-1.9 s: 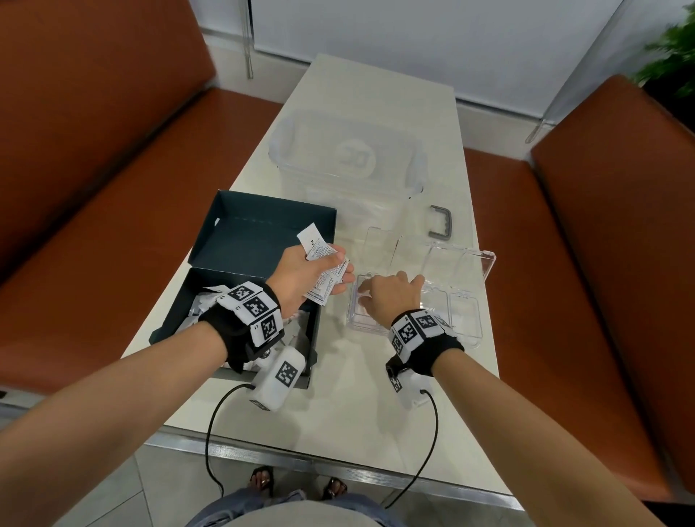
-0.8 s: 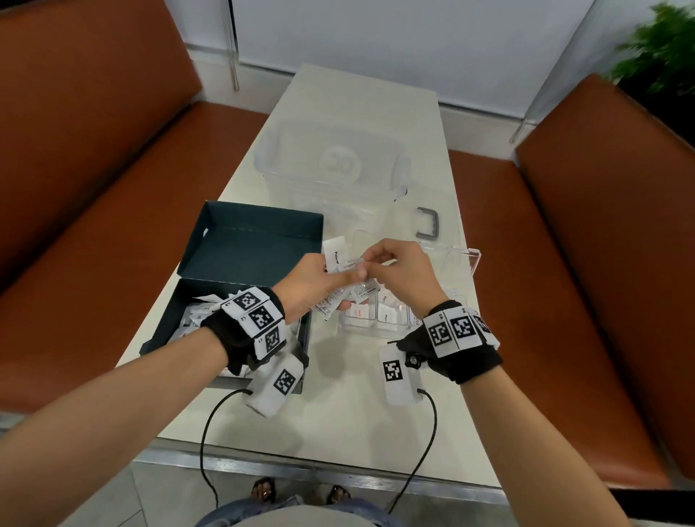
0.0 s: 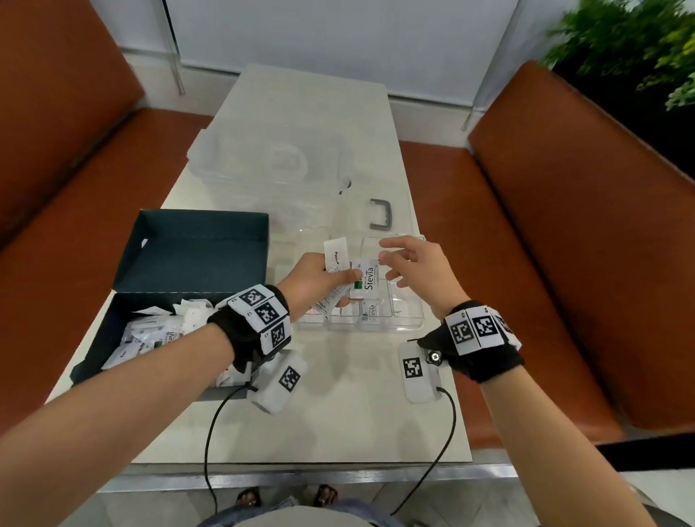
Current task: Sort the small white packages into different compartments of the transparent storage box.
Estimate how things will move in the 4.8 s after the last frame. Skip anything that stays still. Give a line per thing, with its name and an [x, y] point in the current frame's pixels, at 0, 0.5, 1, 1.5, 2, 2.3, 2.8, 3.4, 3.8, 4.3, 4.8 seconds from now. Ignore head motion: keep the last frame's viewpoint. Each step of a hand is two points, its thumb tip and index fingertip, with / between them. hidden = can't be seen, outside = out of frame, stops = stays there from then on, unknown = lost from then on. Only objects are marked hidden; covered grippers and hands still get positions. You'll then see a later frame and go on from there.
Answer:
bunch of small white packets: [336, 272] [335, 266] [328, 269] [313, 266] [296, 272] [302, 274] [301, 268] [311, 265] stops
white and green Stevia packet: [366, 279] [374, 298] [369, 305] [369, 306] [369, 308] [369, 309] [369, 309] [369, 309] hidden hidden hidden
white and green Stevia packet: hidden hidden hidden hidden [327, 262] [329, 269] [336, 267] [344, 261] [375, 297] [371, 303] [371, 304]
left hand: [360, 274]/[358, 274] [355, 264]/[355, 267] [350, 262]/[350, 266] [327, 245]/[338, 259] [307, 260]/[323, 265] [319, 258]/[331, 271] [325, 268]/[326, 266] [330, 259]/[336, 261] [330, 258]/[339, 263] stops
right hand: [383, 252]/[380, 244] [383, 277]/[376, 279] [373, 304]/[370, 297] [347, 272]/[339, 254] [334, 249]/[329, 251] [339, 256]/[332, 254] [346, 254]/[346, 247] [352, 248]/[352, 243] [379, 282]/[377, 283] [373, 298]/[371, 292] [377, 301]/[371, 289]

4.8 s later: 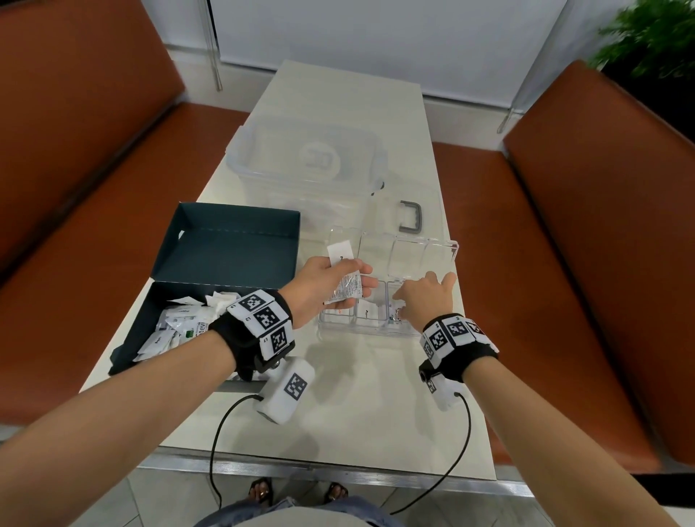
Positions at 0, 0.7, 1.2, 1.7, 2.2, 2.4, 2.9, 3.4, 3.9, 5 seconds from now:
bunch of small white packets: [343, 272] [340, 277] [350, 264] [350, 262] [338, 261] [351, 267] [370, 269] [366, 293] [366, 307] hidden
white and green Stevia packet: hidden [343, 282] [388, 266] [400, 304] [399, 309] stops
left hand: [360, 259]/[370, 269] [339, 257]/[359, 268] [359, 261]/[374, 269] [359, 260]/[378, 266] [357, 270]/[368, 272] [369, 283]/[370, 280] [351, 269]/[350, 273] [339, 279]/[345, 280] [334, 280]/[340, 281] [140, 317]/[160, 304]
right hand: [403, 306]/[398, 293] [374, 283]/[357, 263] [390, 255]/[381, 241] [409, 287]/[398, 289] [404, 299]/[394, 295] [393, 263]/[385, 265] [388, 263]/[381, 261] [382, 284]/[374, 283] [371, 281]/[375, 271] [196, 347]/[179, 311]

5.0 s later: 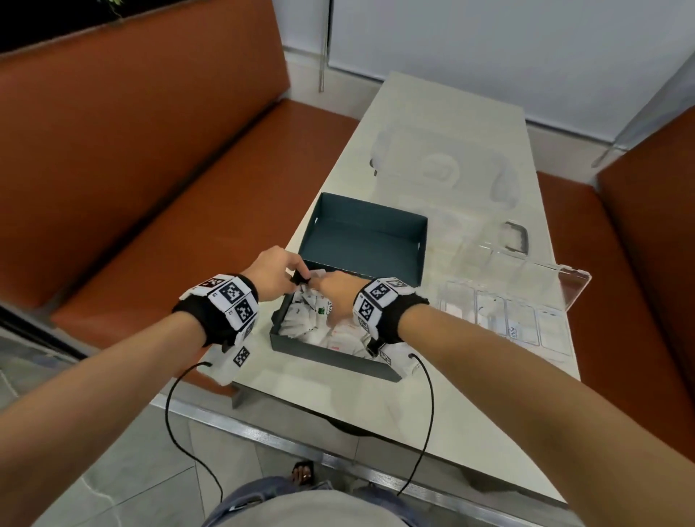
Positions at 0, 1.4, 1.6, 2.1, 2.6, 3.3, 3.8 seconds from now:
bunch of mixed white packets: [316, 302] [362, 264] [377, 248] [414, 258] [482, 273] [477, 277] [470, 280]
white and green Stevia packet: hidden [364, 249] [387, 233] [420, 262] [510, 278] [520, 321] [511, 324]
left hand: [290, 288]/[306, 279] [317, 238]/[322, 241] [353, 210]/[371, 240] [432, 245]/[446, 248] [512, 257]/[505, 267] [502, 273]/[498, 276] [498, 274]/[492, 278]
right hand: [330, 324]/[314, 289] [369, 265]/[363, 244] [385, 254]/[378, 227] [429, 264]/[419, 238] [515, 272]/[521, 259] [528, 309]/[523, 315] [517, 325]/[509, 314]

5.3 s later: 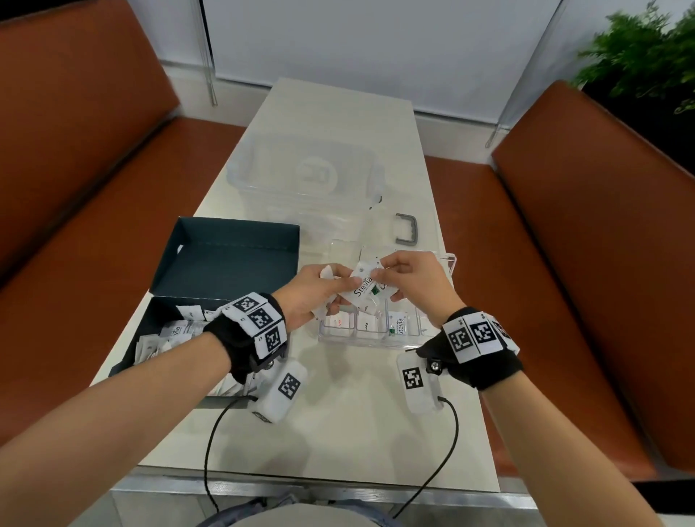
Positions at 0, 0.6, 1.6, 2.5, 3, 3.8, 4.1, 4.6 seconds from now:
bunch of mixed white packets: [325, 290] [331, 288] [334, 293] [329, 300] [328, 301] [346, 310] [336, 299] [339, 301]
white and green Stevia packet: [367, 287] [362, 276] [407, 283] [397, 317] [397, 318] [397, 324] stops
left hand: [360, 281]/[359, 282] [352, 267]/[359, 273] [357, 278]/[360, 290] [353, 280]/[356, 292] [353, 279]/[357, 291] [354, 303]/[372, 299] [352, 303]/[348, 270] [362, 291]/[365, 282]
right hand: [372, 270]/[377, 266] [369, 266]/[372, 255] [414, 270]/[411, 271] [408, 300]/[402, 296] [405, 295]/[404, 296] [361, 289]/[361, 287] [376, 280]/[370, 271] [360, 288]/[364, 281]

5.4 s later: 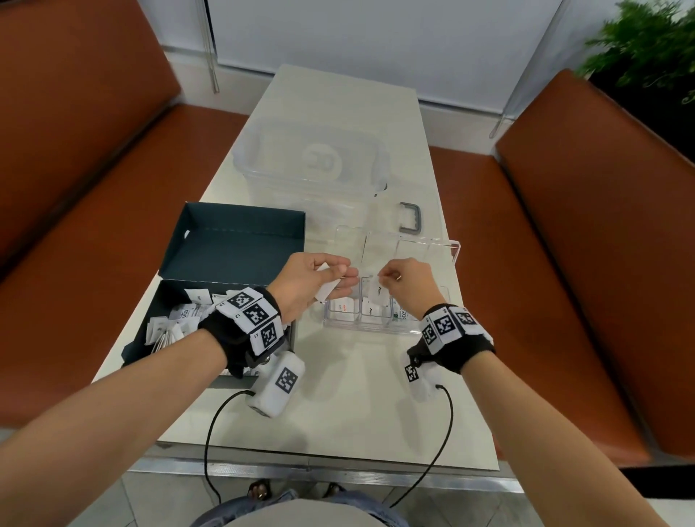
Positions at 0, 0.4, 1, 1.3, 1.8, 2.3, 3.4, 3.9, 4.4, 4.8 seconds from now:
bunch of mixed white packets: [327, 283] [320, 287] [321, 286] [320, 285] [362, 266] [370, 299] hidden [367, 295] hidden hidden
small white packet with black print: [379, 291] [369, 298] [371, 299] [372, 305] [372, 305] hidden hidden hidden hidden hidden
left hand: [345, 270]/[350, 266] [340, 273]/[344, 270] [341, 273]/[345, 272] [332, 262]/[342, 266] [361, 242]/[368, 245] [341, 270]/[350, 268] [330, 268]/[339, 268] [284, 244]/[296, 247] [200, 312]/[204, 319] [212, 361]/[241, 304]
right hand: [384, 276]/[380, 278] [385, 284]/[383, 285] [388, 282]/[381, 281] [393, 279]/[383, 272] [372, 258]/[371, 254] [384, 294]/[375, 294] [367, 306]/[369, 304] [367, 242]/[360, 244] [252, 312]/[252, 309] [264, 353]/[251, 313]

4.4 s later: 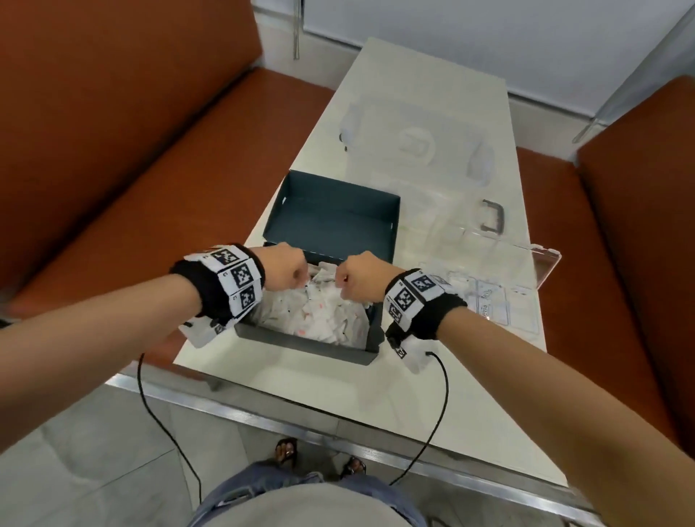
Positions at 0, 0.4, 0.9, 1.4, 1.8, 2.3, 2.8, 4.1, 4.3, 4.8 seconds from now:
bunch of white packets with red print: hidden hidden [333, 288] [348, 258] [374, 233] [417, 245] [464, 244] [423, 234] [417, 234] [401, 237]
small white packet with red print: hidden hidden hidden hidden hidden hidden hidden [460, 265] [445, 270] [431, 270]
left hand: [298, 279]/[298, 285] [301, 326]/[328, 277] [321, 290]/[326, 282] [334, 264]/[305, 261] [363, 200]/[359, 210] [422, 243]/[445, 237] [460, 243]/[474, 235] [438, 240]/[434, 228] [430, 239]/[428, 228] [414, 241]/[412, 229]
right hand: [345, 287]/[342, 284] [345, 327]/[334, 286] [339, 300]/[340, 294] [348, 266]/[350, 259] [370, 244]/[366, 225] [423, 251]/[432, 231] [486, 250]/[491, 252] [468, 254]/[467, 248] [447, 259]/[442, 260] [444, 259]/[430, 256]

